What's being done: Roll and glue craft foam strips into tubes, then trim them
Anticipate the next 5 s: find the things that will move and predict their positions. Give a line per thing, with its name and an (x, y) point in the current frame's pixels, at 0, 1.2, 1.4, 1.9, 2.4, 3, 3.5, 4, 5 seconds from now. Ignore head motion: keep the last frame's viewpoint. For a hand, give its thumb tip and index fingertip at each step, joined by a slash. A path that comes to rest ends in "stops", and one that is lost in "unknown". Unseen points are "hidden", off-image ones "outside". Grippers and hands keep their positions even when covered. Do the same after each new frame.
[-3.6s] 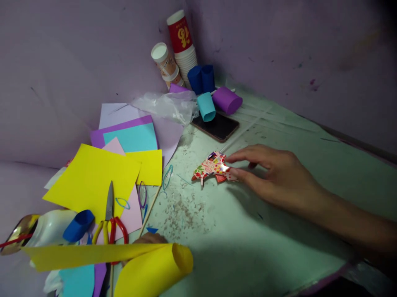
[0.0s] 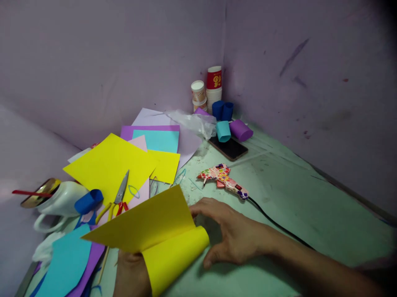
yellow foam strip: (163, 238) (187, 215) (184, 226) (190, 227) (185, 226) (183, 229) (182, 222) (183, 227) (174, 234)
left hand: (160, 228)/(157, 221) (133, 249)/(152, 233) (147, 257)/(158, 230) (156, 238)/(157, 213) (152, 237)/(152, 214) (149, 228)/(164, 222) (133, 243)/(151, 228) (158, 245)/(164, 239) (151, 251)/(168, 241)
right hand: (204, 271)/(185, 219) (192, 247)/(192, 217) (189, 256)/(187, 222) (193, 238)/(194, 230) (193, 240)/(190, 222) (193, 245)/(187, 225) (189, 261)/(181, 230) (186, 265)/(181, 229) (213, 229)/(204, 195)

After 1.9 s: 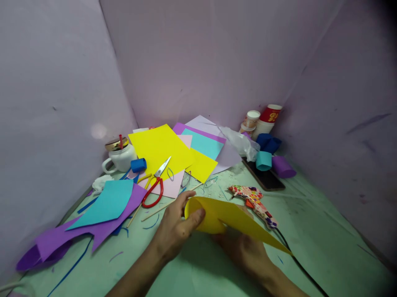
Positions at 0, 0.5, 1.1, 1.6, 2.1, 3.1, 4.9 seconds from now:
yellow foam strip: (222, 218) (219, 215) (216, 217) (220, 209) (218, 214) (209, 216) hidden
floral-patterned hot glue gun: (252, 200) (252, 200) (252, 200) (252, 200) (252, 200) (252, 200) (245, 224)
left hand: (205, 207)/(198, 194) (200, 205)/(196, 192) (198, 198)/(202, 203) (187, 201)/(197, 200) (200, 215)/(200, 216) (189, 217)/(201, 219) unknown
right hand: (217, 231)/(218, 225) (216, 232)/(218, 217) (216, 236)/(215, 217) (216, 243)/(211, 218) (213, 244)/(211, 217) (244, 229)/(240, 200) (255, 238)/(240, 220)

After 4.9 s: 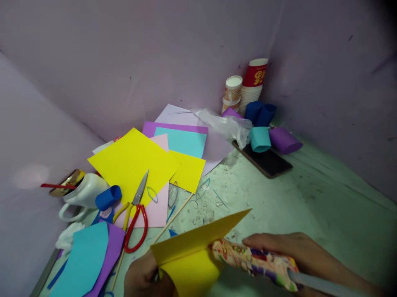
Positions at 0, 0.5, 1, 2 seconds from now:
right hand: (275, 286)/(247, 250) (263, 273)/(240, 245) (279, 275)/(247, 250) unknown

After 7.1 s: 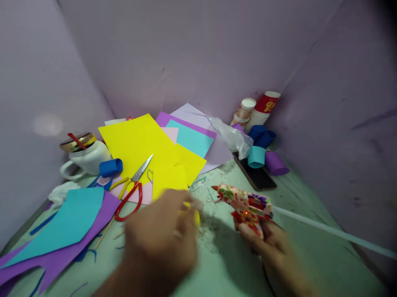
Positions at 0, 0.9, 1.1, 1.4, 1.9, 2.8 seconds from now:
yellow foam strip: (170, 180) (173, 196) (173, 203) (173, 216) (177, 240) (191, 229)
floral-patterned hot glue gun: (246, 206) (217, 196) (237, 208) (237, 230) (241, 232) (240, 228)
left hand: (194, 204)/(198, 213) (164, 206)/(159, 208) (159, 212)/(159, 207) (153, 214)/(152, 222) (152, 227)/(159, 231) (158, 229)/(164, 236)
right hand: (247, 237)/(240, 228) (216, 211)/(208, 216) (235, 224)/(224, 226) (245, 244)/(229, 222) (243, 239)/(224, 228) (241, 233)/(222, 225)

